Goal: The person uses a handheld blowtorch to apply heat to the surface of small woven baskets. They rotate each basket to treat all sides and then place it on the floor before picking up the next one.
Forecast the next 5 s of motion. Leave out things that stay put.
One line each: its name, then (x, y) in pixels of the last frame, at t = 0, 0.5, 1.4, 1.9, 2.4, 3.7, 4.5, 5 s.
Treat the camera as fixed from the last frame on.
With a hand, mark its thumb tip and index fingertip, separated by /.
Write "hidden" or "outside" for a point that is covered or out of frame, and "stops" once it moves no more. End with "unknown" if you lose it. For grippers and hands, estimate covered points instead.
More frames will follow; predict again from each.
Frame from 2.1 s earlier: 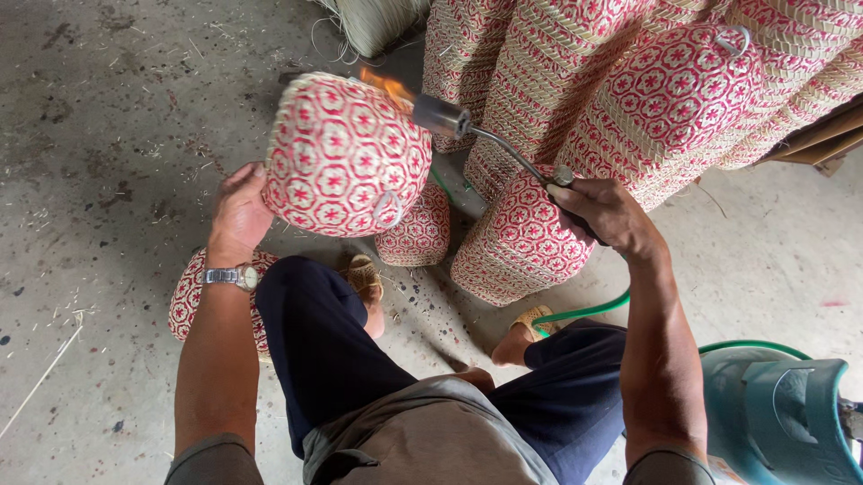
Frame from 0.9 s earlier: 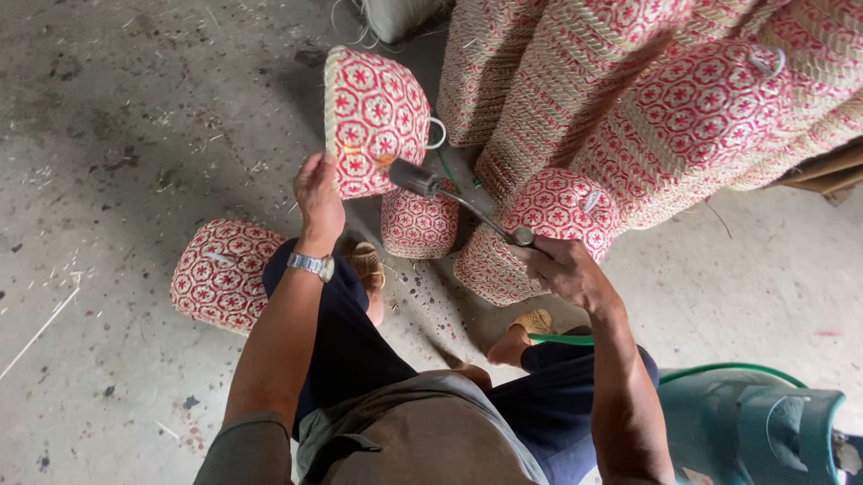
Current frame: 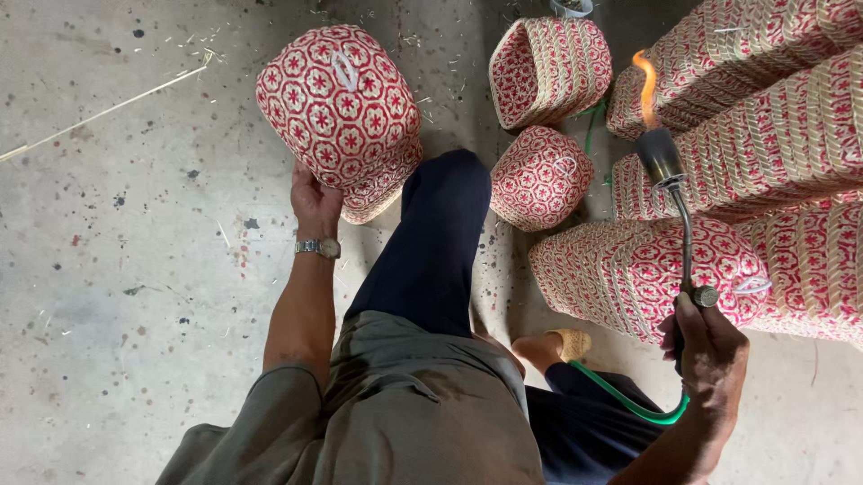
gas blowtorch with green hose: (682, 216) (682, 213) (685, 218) (715, 218) (712, 196) (693, 208) (786, 208) (774, 164)
red-patterned woven basket: (337, 105) (356, 123) (359, 119) (353, 104) (327, 112) stops
red-patterned woven basket: (542, 176) (542, 176) (542, 176) (542, 176) (554, 170) (558, 150) (529, 124) (511, 146)
red-patterned woven basket: hidden hidden hidden hidden hidden hidden (665, 215) (663, 235)
red-patterned woven basket: hidden hidden hidden hidden hidden hidden (614, 188) (585, 203)
red-patterned woven basket: hidden hidden hidden hidden hidden hidden (590, 166) (563, 182)
left hand: (303, 161)/(304, 141) (319, 176)/(302, 174) (376, 113)/(355, 79) (377, 107)/(359, 63) (556, 172)/(568, 156) (580, 111)/(586, 106) (496, 65)/(503, 73) (479, 94)/(483, 105)
right hand: (684, 302)/(669, 317) (680, 300)/(667, 314) (682, 297)/(668, 305) (695, 293)/(676, 311) (685, 266)/(667, 273) (656, 273)/(651, 281) (682, 247)/(669, 256) (647, 222)/(659, 238)

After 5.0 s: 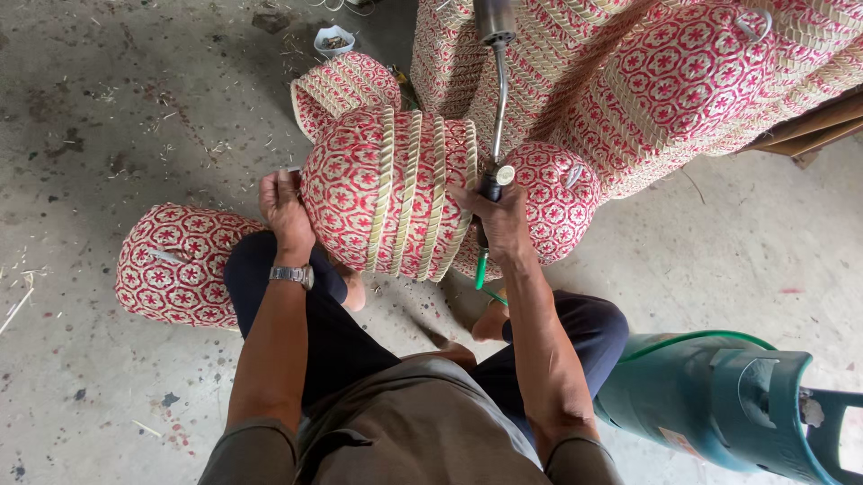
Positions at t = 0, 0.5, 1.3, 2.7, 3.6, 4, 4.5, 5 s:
gas blowtorch with green hose: (502, 97) (606, 110) (501, 87) (496, 79) (467, 145) (486, 168) (603, 148) (524, 84)
red-patterned woven basket: (351, 189) (279, 131) (328, 146) (333, 178) (397, 291) (409, 317) (394, 317) (379, 278)
red-patterned woven basket: (461, 199) (480, 194) (441, 171) stops
red-patterned woven basket: (429, 197) (421, 180) (407, 150) (417, 209) (443, 225) (455, 232) stops
red-patterned woven basket: (401, 193) (395, 176) (386, 147) (395, 183) (444, 297) (456, 320) (491, 297) (463, 180)
left hand: (281, 174)/(292, 179) (253, 175)/(262, 183) (237, 170)/(249, 172) (240, 163)/(254, 169) (432, 248)/(431, 210) (448, 274)/(443, 239) (388, 253)/(389, 249) (311, 252)/(311, 231)
right hand: (457, 191)/(475, 196) (519, 206)/(536, 211) (457, 171)/(460, 166) (455, 166)/(467, 173) (437, 237)/(448, 247) (451, 259)/(470, 263) (531, 234)/(537, 238) (490, 155)/(510, 173)

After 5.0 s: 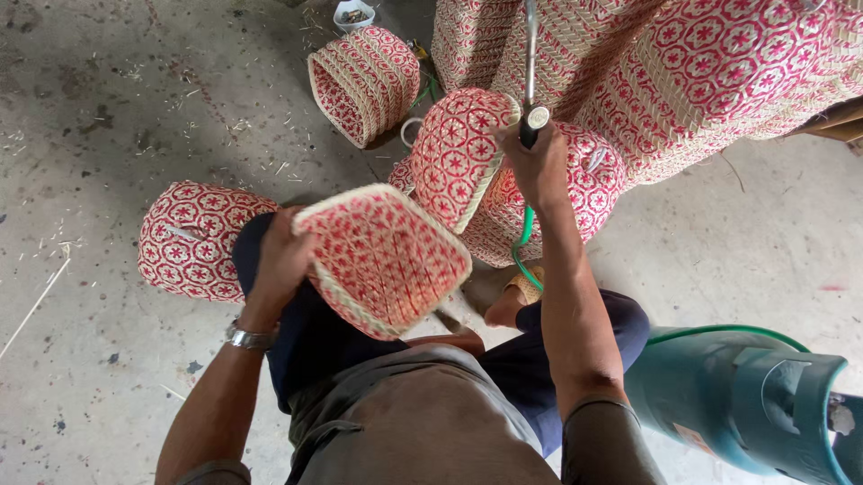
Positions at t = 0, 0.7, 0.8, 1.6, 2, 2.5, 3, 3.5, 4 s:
gas blowtorch with green hose: (530, 54) (498, 161) (482, 190) (501, 140) (511, 147) (528, 143) (518, 146) (514, 131) (522, 137)
red-patterned woven basket: (383, 260) (332, 94) (326, 75) (336, 50) (342, 63) (349, 73) (331, 76) (346, 103) (346, 106)
red-patterned woven basket: (461, 158) (492, 144) stops
left hand: (313, 232)/(313, 212) (317, 170)/(311, 145) (317, 160)/(304, 134) (303, 141)/(273, 111) (298, 138)/(291, 110) (277, 122)/(271, 93) (239, 89)/(238, 58) (258, 96)/(261, 79) (265, 75)/(258, 62)
right hand: (494, 132)/(515, 151) (533, 238)/(541, 222) (519, 254)/(527, 233) (521, 222)/(536, 221) (537, 208)/(551, 202) (553, 202)/(557, 214) (550, 213)/(553, 232) (549, 201)/(552, 227) (551, 204)/(554, 226)

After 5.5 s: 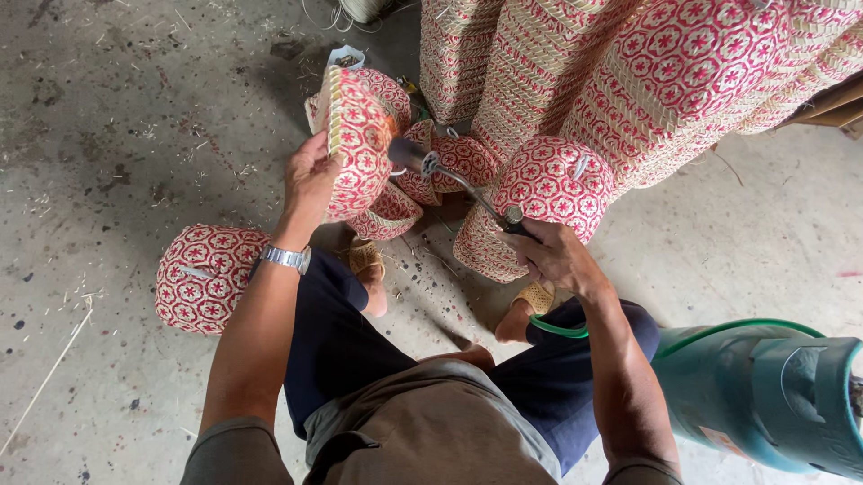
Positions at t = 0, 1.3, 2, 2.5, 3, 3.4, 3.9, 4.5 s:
gas blowtorch with green hose: (465, 185) (506, 171) (496, 168) (496, 154) (482, 172) (487, 171) (464, 164) (470, 205)
red-patterned woven basket: (356, 145) (337, 148) (324, 125) (326, 114) (325, 112) (330, 110) (359, 128) (334, 128)
left hand: (342, 158)/(335, 128) (245, 165)/(249, 157) (241, 166)/(265, 144) (259, 164)/(277, 144) (251, 156)/(272, 136) (251, 151)/(256, 145) (307, 170)/(311, 153) (280, 146)/(291, 134)
right hand: (507, 237)/(514, 250) (554, 223)/(565, 249) (543, 226)/(549, 247) (535, 207)/(541, 229) (527, 236)/(533, 251) (538, 222)/(543, 239) (519, 217)/(522, 227) (538, 226)/(511, 236)

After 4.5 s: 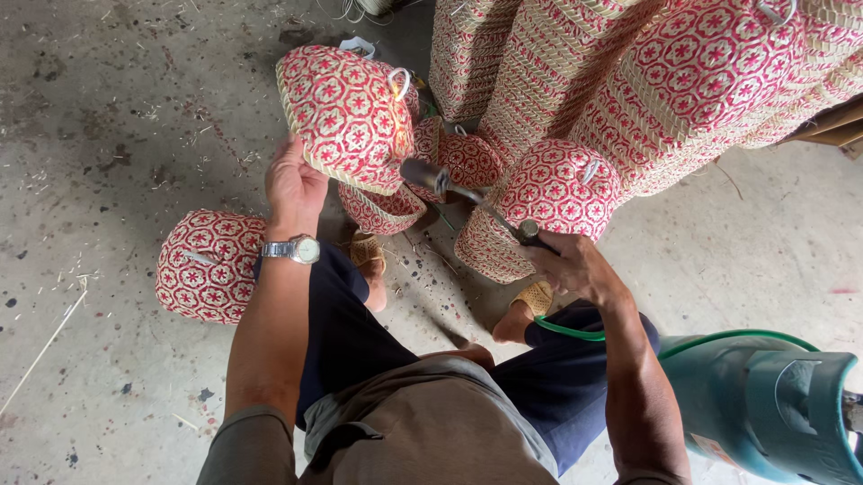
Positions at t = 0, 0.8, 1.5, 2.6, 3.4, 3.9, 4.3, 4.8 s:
gas blowtorch with green hose: (479, 202) (491, 159) (487, 145) (544, 106) (487, 122) (472, 119) (437, 197) (426, 197)
red-patterned woven basket: (345, 119) (346, 97) (377, 100) (436, 160) (439, 235) (448, 234) (412, 168) (401, 153)
left hand: (290, 133)/(301, 121) (292, 141)/(294, 125) (358, 196)/(371, 179) (465, 263)/(469, 234) (420, 158)/(414, 161) (371, 208)/(371, 210) (351, 214)/(358, 211) (356, 216)/(351, 206)
right hand: (547, 227)/(519, 236) (534, 224)/(538, 239) (520, 206)/(527, 204) (511, 178)/(520, 195) (500, 202)/(513, 199) (498, 186)/(521, 185) (478, 245)/(484, 233) (455, 244)/(467, 224)

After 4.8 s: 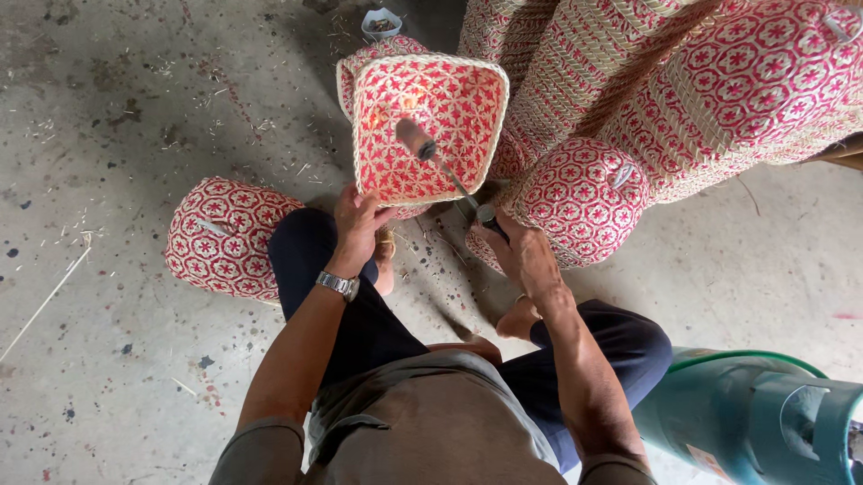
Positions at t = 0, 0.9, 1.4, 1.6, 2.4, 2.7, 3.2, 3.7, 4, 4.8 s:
gas blowtorch with green hose: (453, 179) (489, 145) (491, 176) (491, 142) (437, 153) (538, 142) (522, 153) (511, 157) (511, 153) (488, 162)
red-patterned woven basket: (427, 129) (405, 116) (396, 104) (423, 118) (427, 112) (230, 98) (130, 211) (210, 237) stops
left hand: (375, 192)/(370, 181) (375, 189)/(365, 178) (369, 181)/(358, 173) (384, 187)/(377, 178) (387, 180)/(384, 166) (264, 166)/(244, 143) (146, 272)/(68, 283) (265, 313)/(216, 290) (227, 235)/(159, 222) (220, 202)/(177, 191)
right hand: (480, 231)/(493, 211) (508, 219)/(523, 200) (511, 239)/(524, 222) (499, 210)/(513, 196) (474, 224)/(483, 206) (548, 216)/(550, 227) (540, 226)/(540, 234) (534, 230)/(534, 236) (534, 228)/(536, 230) (517, 231)/(519, 234)

